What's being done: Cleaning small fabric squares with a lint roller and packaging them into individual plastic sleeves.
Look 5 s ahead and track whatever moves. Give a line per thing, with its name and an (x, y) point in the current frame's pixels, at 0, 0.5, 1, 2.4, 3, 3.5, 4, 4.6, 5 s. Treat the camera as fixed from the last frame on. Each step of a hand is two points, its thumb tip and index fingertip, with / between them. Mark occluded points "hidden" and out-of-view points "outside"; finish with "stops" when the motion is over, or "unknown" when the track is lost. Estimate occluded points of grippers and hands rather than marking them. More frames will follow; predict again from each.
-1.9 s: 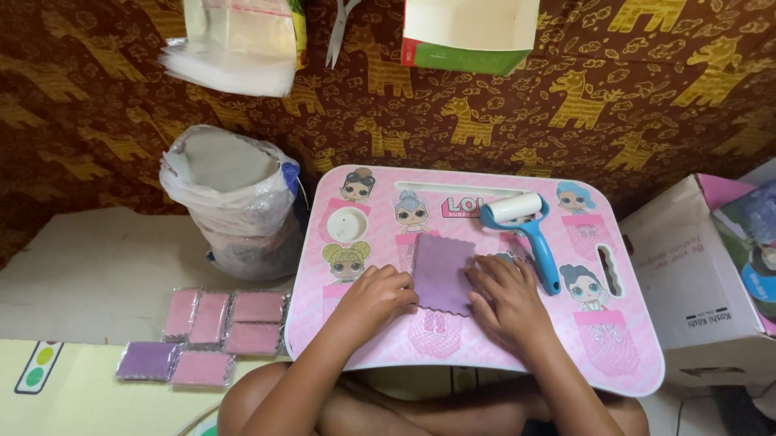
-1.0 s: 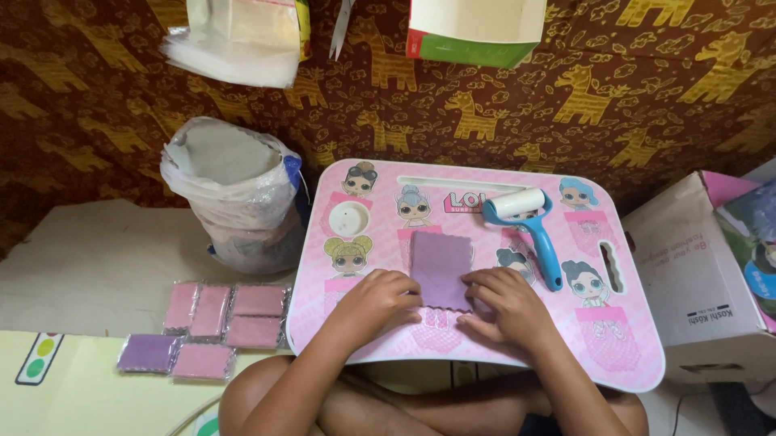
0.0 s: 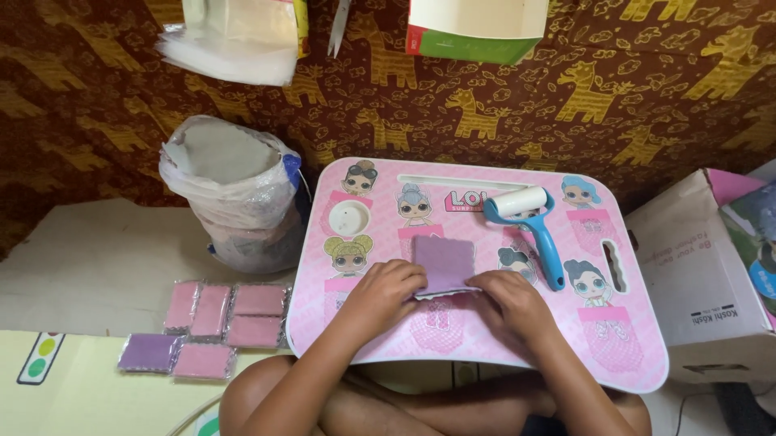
purple fabric square: (443, 266) (447, 259) (444, 258) (439, 258) (421, 257) (432, 257) (443, 259) stops
blue lint roller: (532, 223) (532, 223) (532, 223) (499, 260) (463, 252) (481, 255) (449, 250) (532, 229) (529, 229)
left hand: (418, 306)/(424, 286) (423, 261)/(417, 254) (421, 257)/(418, 240) (404, 265)/(418, 259) (395, 260)/(408, 255) (406, 271)/(421, 262) (399, 258)/(410, 236) (417, 288)/(424, 257) (416, 282)/(422, 258)
right hand: (472, 293)/(468, 284) (469, 265)/(475, 241) (467, 262)/(465, 257) (542, 277)/(519, 260) (503, 260)/(481, 250) (517, 269)/(501, 255) (484, 261)/(466, 250) (546, 262)/(548, 237) (536, 263)/(540, 236)

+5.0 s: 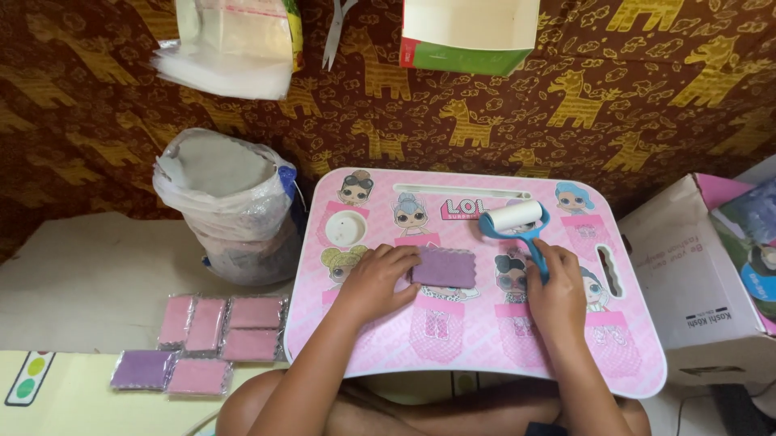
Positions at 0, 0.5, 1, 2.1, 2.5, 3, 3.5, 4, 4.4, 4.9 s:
blue lint roller: (524, 234) (528, 235) (528, 235) (492, 265) (448, 259) (503, 262) (448, 258) (486, 265) (471, 193) (473, 27)
left hand: (414, 288)/(419, 264) (419, 281)/(420, 261) (420, 270)/(419, 240) (415, 280)/(415, 267) (401, 260)/(406, 251) (412, 272)/(414, 255) (404, 260)/(408, 248) (414, 274)/(415, 257) stops
right hand: (532, 267)/(535, 240) (464, 278)/(456, 260) (465, 262)/(477, 239) (528, 284)/(513, 258) (485, 270)/(467, 252) (549, 275)/(526, 257) (481, 266)/(463, 251) (531, 285)/(509, 262) (513, 230)/(512, 191) (493, 64)/(454, 74)

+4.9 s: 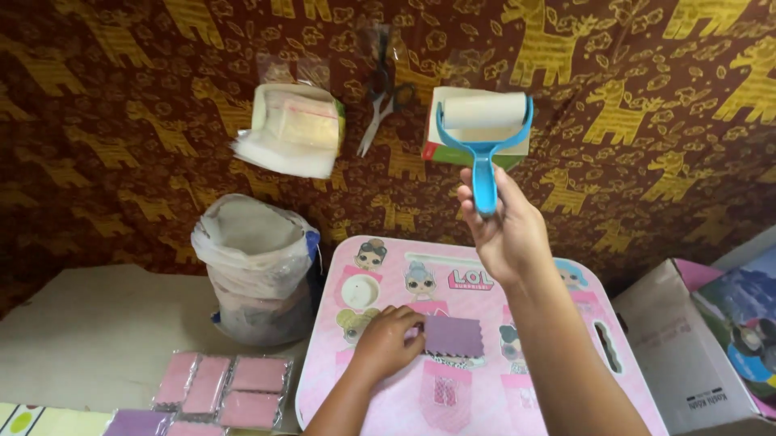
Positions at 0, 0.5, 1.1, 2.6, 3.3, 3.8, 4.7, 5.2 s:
clear plastic sleeve: hidden hidden hidden (291, 143) (280, 149) (330, 182) (470, 355) (428, 396)
left hand: (422, 337)/(425, 320) (422, 336)/(425, 322) (420, 333)/(425, 325) (417, 328)/(420, 320) (248, 135)/(236, 124) (239, 126)/(246, 112) (316, 132)/(300, 152) (413, 360)/(405, 339)
right hand: (499, 168)/(468, 172) (495, 147)/(473, 149) (330, 169)/(331, 145) (327, 127)/(324, 123) (313, 154)/(294, 153) (353, 204)/(351, 203) (489, 378)/(488, 377) (459, 432)/(450, 425)

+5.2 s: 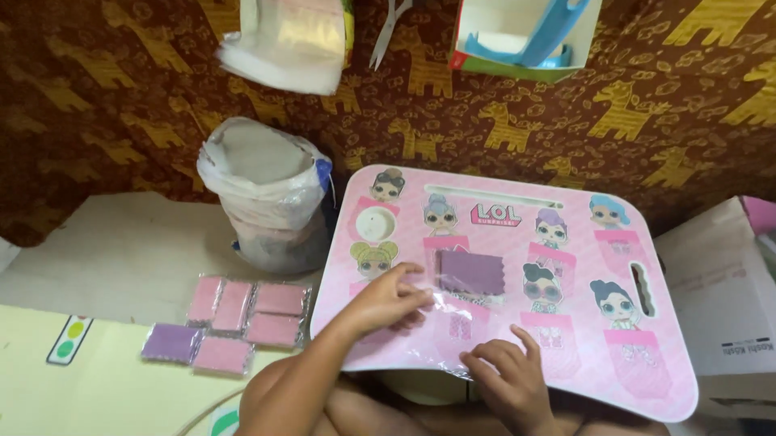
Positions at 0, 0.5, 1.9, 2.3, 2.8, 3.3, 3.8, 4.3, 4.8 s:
purple fabric square: (472, 272) (474, 275) (509, 269) (523, 261) (498, 252) (494, 258) (486, 255) (489, 257) (486, 266)
clear plastic sleeve: (446, 329) (442, 343) (466, 311) (467, 311) (466, 306) (463, 304) (458, 300) (455, 291) (434, 293)
left hand: (432, 294)/(424, 273) (427, 309)/(436, 266) (459, 291)/(475, 275) (459, 290)/(484, 268) (466, 279)/(474, 272) (463, 268)/(468, 268) (465, 261)/(462, 262) (460, 256)/(445, 222) (450, 275)/(466, 257)
right hand: (475, 365)/(467, 358) (492, 286)/(502, 258) (516, 269)/(545, 233) (533, 267)/(564, 232) (502, 264)/(547, 225) (499, 267)/(526, 229) (486, 272)/(487, 256) (487, 278)/(494, 251) (482, 283)/(481, 261)

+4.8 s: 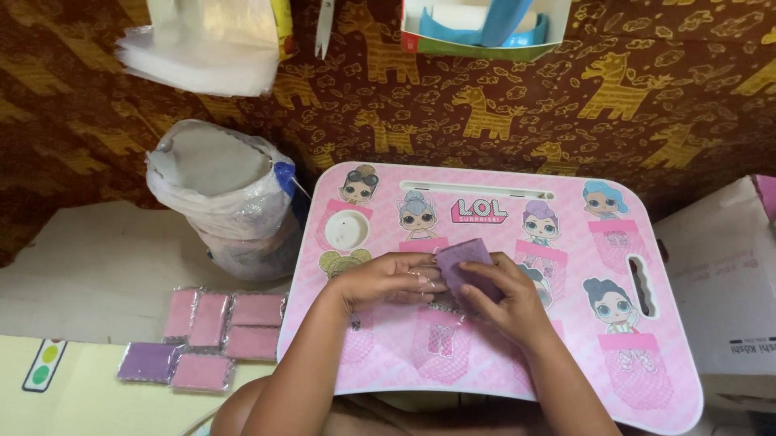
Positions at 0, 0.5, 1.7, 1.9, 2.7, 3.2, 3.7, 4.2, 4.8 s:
purple fabric square: (468, 270) (470, 273) (465, 273) (464, 272) (465, 269) (459, 267) (456, 268) (453, 277) (445, 289)
clear plastic sleeve: (412, 303) (411, 306) (413, 298) (412, 298) (434, 294) (435, 287) (437, 285) (440, 284) (447, 286)
left hand: (427, 284)/(447, 260) (430, 281)/(442, 256) (437, 263)/(452, 243) (435, 265)/(456, 252) (439, 259)/(469, 272) (442, 258)/(466, 266) (434, 256)/(464, 267) (439, 263)/(459, 263) (434, 266)/(468, 249)
right hand: (464, 289)/(462, 265) (467, 284)/(462, 259) (470, 280)/(474, 245) (471, 278)/(480, 245) (487, 264)/(488, 247) (487, 266)/(486, 257) (487, 267)/(481, 258) (476, 276)/(474, 255) (474, 282)/(480, 259)

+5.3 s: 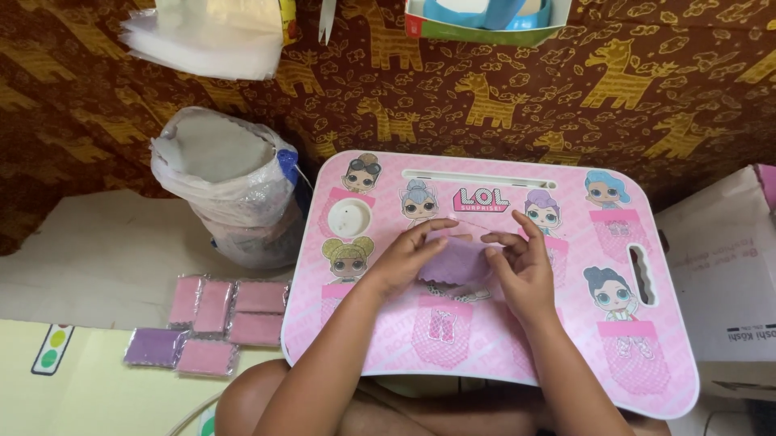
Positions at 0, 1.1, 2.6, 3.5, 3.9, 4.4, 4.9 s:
purple fabric square: (455, 263) (461, 263) (455, 269) (467, 250) (449, 246) (442, 246) (433, 262)
clear plastic sleeve: (457, 258) (461, 262) (458, 265) (465, 245) (448, 243) (441, 244) (434, 260)
left hand: (448, 247)/(459, 225) (451, 246)/(460, 236) (450, 234)/(461, 232) (401, 205)/(461, 224) (378, 200)/(458, 214) (378, 195)/(459, 217) (380, 201)/(458, 209)
right hand: (489, 252)/(516, 212) (494, 251)/(529, 208) (487, 257)/(496, 225) (507, 243)/(531, 210) (506, 233)/(523, 203) (471, 237)/(466, 191) (454, 245)/(448, 191)

